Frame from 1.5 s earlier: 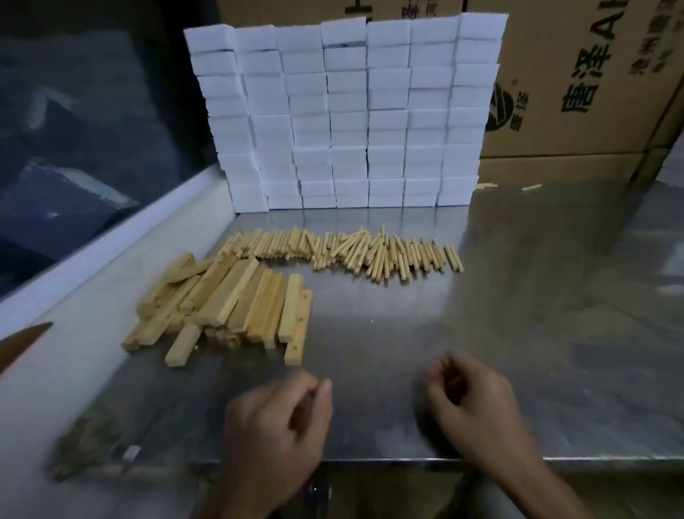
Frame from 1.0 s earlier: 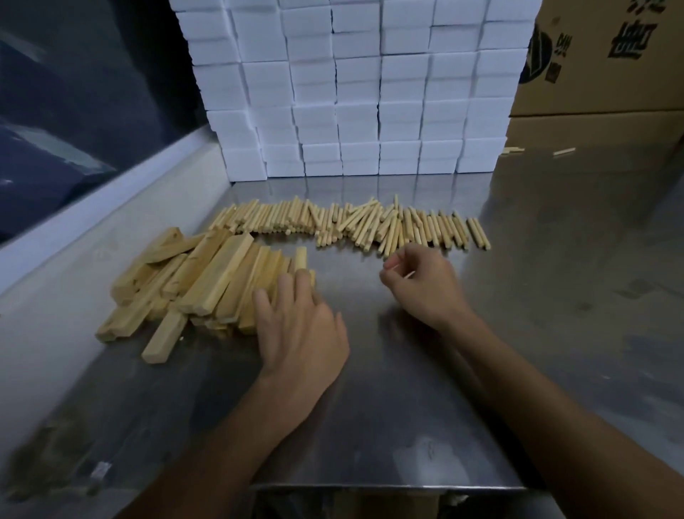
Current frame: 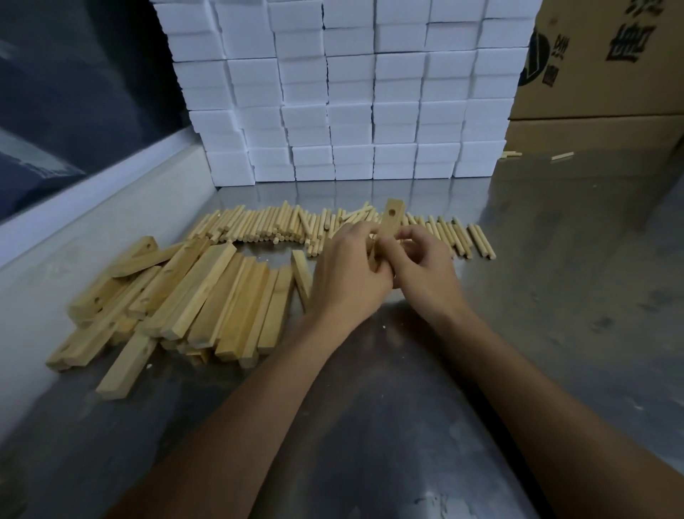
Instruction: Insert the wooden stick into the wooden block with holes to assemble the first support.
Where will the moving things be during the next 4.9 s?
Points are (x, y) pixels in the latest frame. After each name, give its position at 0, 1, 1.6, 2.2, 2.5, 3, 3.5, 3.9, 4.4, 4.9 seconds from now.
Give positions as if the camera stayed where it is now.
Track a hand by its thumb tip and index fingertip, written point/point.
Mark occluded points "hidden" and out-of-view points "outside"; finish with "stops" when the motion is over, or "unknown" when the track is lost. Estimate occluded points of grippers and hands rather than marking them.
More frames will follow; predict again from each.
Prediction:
wooden block with three holes: (385, 233) (347, 253) (345, 254) (346, 255) (346, 255) (355, 257) (355, 243) (359, 245) (362, 245) (367, 260)
thin wooden stick: hidden hidden (408, 216) (402, 202) (415, 216) (407, 231) (395, 227) (408, 234) (413, 235) (421, 229)
left hand: (388, 249)/(385, 230) (353, 242)/(363, 244) (351, 246)/(360, 252) (350, 243)/(362, 253) (350, 243)/(362, 252) (361, 244)/(370, 236) (365, 240)/(364, 211) (373, 245)/(364, 211) (373, 248)/(367, 216) (375, 255)/(371, 226)
right hand: (382, 235)/(380, 242) (404, 250)/(412, 252) (401, 213)/(419, 227) (405, 205)/(405, 200) (415, 217)/(408, 196) (398, 224)/(396, 220) (391, 229)/(392, 222) (393, 228)/(396, 223) (394, 228)/(394, 228) (395, 224)/(402, 221)

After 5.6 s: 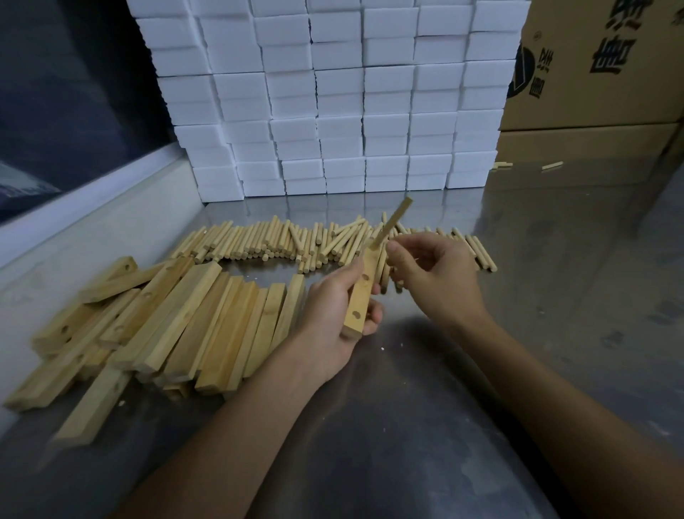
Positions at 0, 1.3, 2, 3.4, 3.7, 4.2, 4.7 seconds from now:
wooden block with three holes: (363, 285) (332, 279) (328, 280) (345, 285) (344, 285) (348, 287) (350, 287)
thin wooden stick: (391, 223) (342, 216) (332, 216) (360, 218) (359, 219) (364, 221) (368, 221)
thin wooden stick: hidden (382, 273) (388, 252) (368, 241) (360, 238) (372, 239) (378, 238)
thin wooden stick: hidden (374, 287) (378, 305) stops
left hand: (363, 261)/(380, 273) (322, 266)/(346, 272) (326, 258)/(341, 266) (342, 266)/(364, 263) (339, 267)/(360, 262) (341, 267)/(364, 263) (342, 265)/(365, 266)
right hand: (391, 244)/(390, 245) (386, 275)/(384, 264) (387, 255)/(383, 251) (360, 248)/(360, 244) (351, 249)/(351, 245) (355, 244)/(364, 255) (358, 240)/(374, 259)

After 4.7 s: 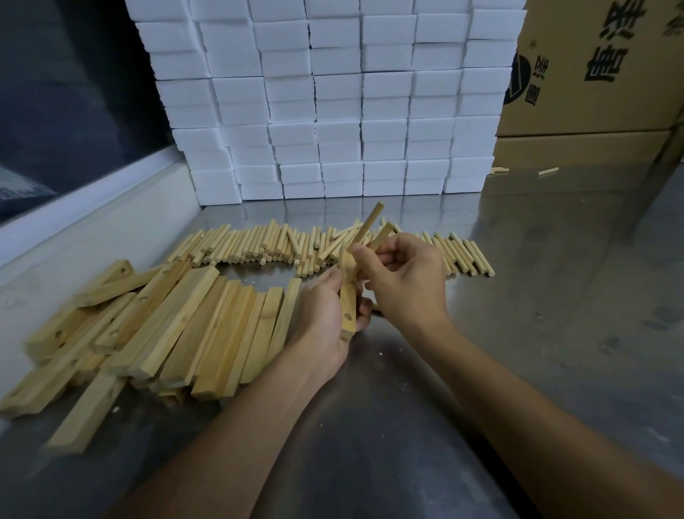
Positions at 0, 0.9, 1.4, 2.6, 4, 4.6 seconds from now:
wooden block with three holes: (348, 291) (331, 272) (323, 270) (330, 273) (330, 269) (326, 263)
thin wooden stick: (367, 226) (336, 209) (327, 208) (333, 209) (337, 206) (332, 210)
thin wooden stick: (376, 243) (344, 232) stops
thin wooden stick: (377, 310) (377, 310) (366, 285) (399, 251) (354, 263) (346, 256)
left hand: (340, 269)/(363, 271) (317, 257)/(336, 261) (313, 257)/(332, 261) (321, 261)/(341, 261) (320, 264)/(341, 257) (318, 264)/(330, 258)
right hand: (357, 244)/(372, 263) (380, 266)/(385, 273) (366, 284)/(363, 281) (388, 251)/(385, 236) (343, 274)/(341, 280) (326, 264)/(343, 285)

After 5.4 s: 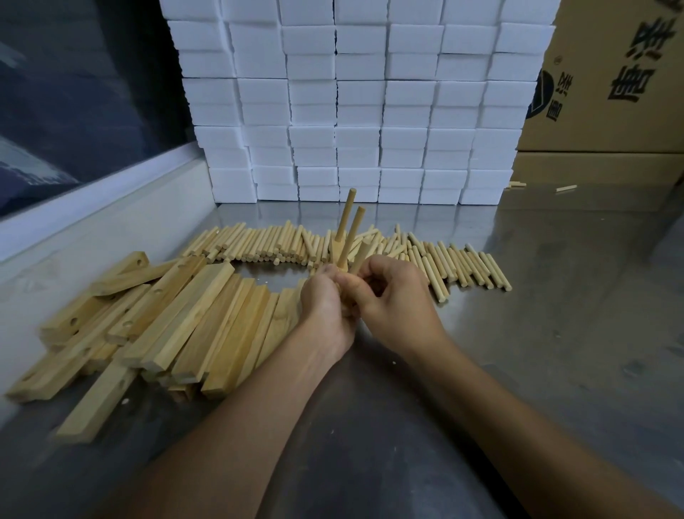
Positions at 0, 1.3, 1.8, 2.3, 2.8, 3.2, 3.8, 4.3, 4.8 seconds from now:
wooden block with three holes: (339, 268) (343, 268) (352, 267) (398, 243) (352, 214) (335, 210) (323, 206) stops
thin wooden stick: (345, 214) (317, 218) (317, 221) (373, 197) (325, 184) (307, 188) (300, 182) stops
thin wooden stick: (351, 237) (349, 227) (356, 227) (407, 205) (352, 184) (331, 184) (323, 182) stops
thin wooden stick: (360, 260) (389, 248) (399, 239) (449, 217) (384, 184) (359, 181) (349, 183) stops
left hand: (331, 270)/(351, 271) (344, 262)/(359, 262) (358, 265)/(360, 259) (379, 277)/(385, 273) (418, 290)/(418, 295) (401, 273)/(407, 278) (375, 256)/(383, 257) (380, 258)/(388, 259) (378, 260)/(388, 265)
right hand: (340, 271)/(353, 292) (379, 283)/(377, 287) (390, 273)/(390, 264) (435, 248)/(437, 243) (379, 210)/(383, 211) (363, 205)/(366, 203) (351, 203)/(356, 198) (363, 201)/(361, 200) (381, 193)/(373, 198)

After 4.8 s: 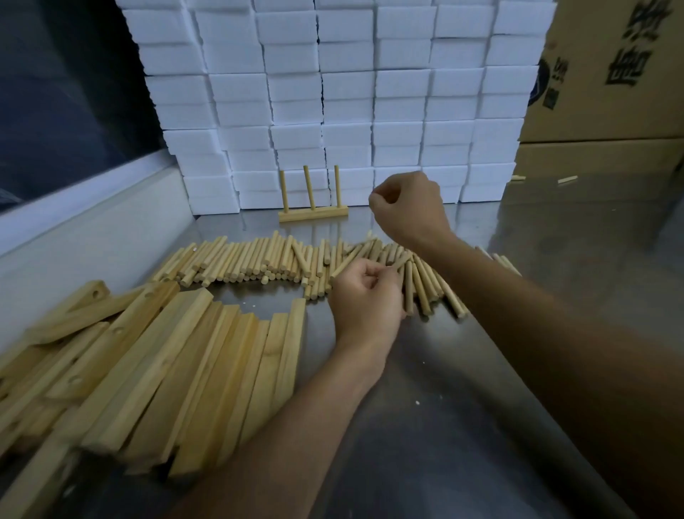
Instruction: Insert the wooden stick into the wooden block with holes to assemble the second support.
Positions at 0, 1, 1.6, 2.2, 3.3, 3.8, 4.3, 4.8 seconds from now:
wooden block with three holes: (291, 351) (291, 351) (317, 366) (379, 297) (351, 296) (349, 300) (377, 308) (385, 307)
thin wooden stick: hidden hidden hidden hidden (393, 270) (389, 259) (431, 273) (424, 259)
left hand: (385, 274)/(397, 279) (388, 271)/(385, 286) (357, 305)/(354, 289) (355, 256)/(348, 247) (351, 280)/(351, 261) (351, 277)/(344, 258) (379, 260)/(370, 276) (378, 262)/(397, 266)
right hand: (381, 195)/(372, 200) (414, 253)/(412, 258) (417, 271)/(415, 263) (372, 280)/(368, 270) (403, 281)/(393, 248) (393, 261)/(386, 253) (411, 259)/(444, 301) (422, 252)/(412, 258)

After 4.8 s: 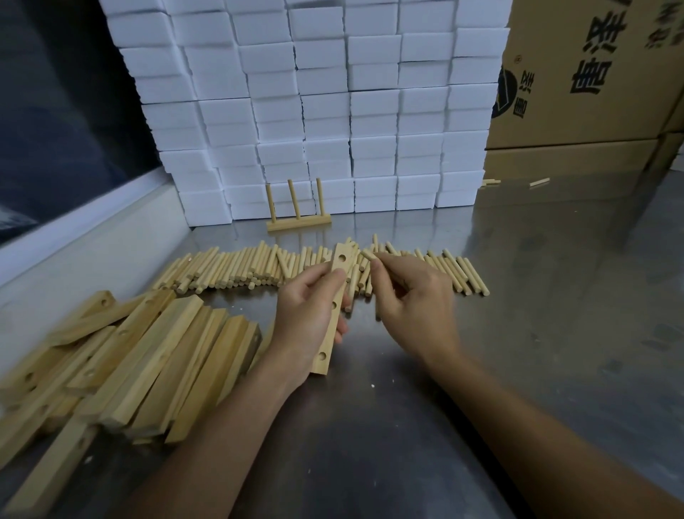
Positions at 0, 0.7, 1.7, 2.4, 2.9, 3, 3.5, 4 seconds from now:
wooden block with three holes: (332, 307) (326, 301) (336, 293) (333, 287) (314, 298) (311, 298) (313, 299) (309, 293)
thin wooden stick: (381, 265) (365, 265) (368, 274) (372, 272) (331, 234) (320, 229) (326, 235) (306, 225)
thin wooden stick: hidden hidden hidden hidden hidden hidden (354, 311) (384, 260)
left hand: (342, 269)/(356, 273) (341, 273)/(338, 248) (348, 283)/(354, 274) (343, 279)/(344, 256) (307, 264)/(318, 269) (301, 264)/(314, 270) (308, 275)/(318, 279) (304, 267)/(321, 275)
right hand: (377, 259)/(372, 265) (366, 263)/(364, 261) (369, 273)/(368, 283) (365, 265)/(362, 276) (368, 282)/(367, 276) (340, 293)/(344, 277) (350, 300)/(357, 302) (385, 283)/(383, 244)

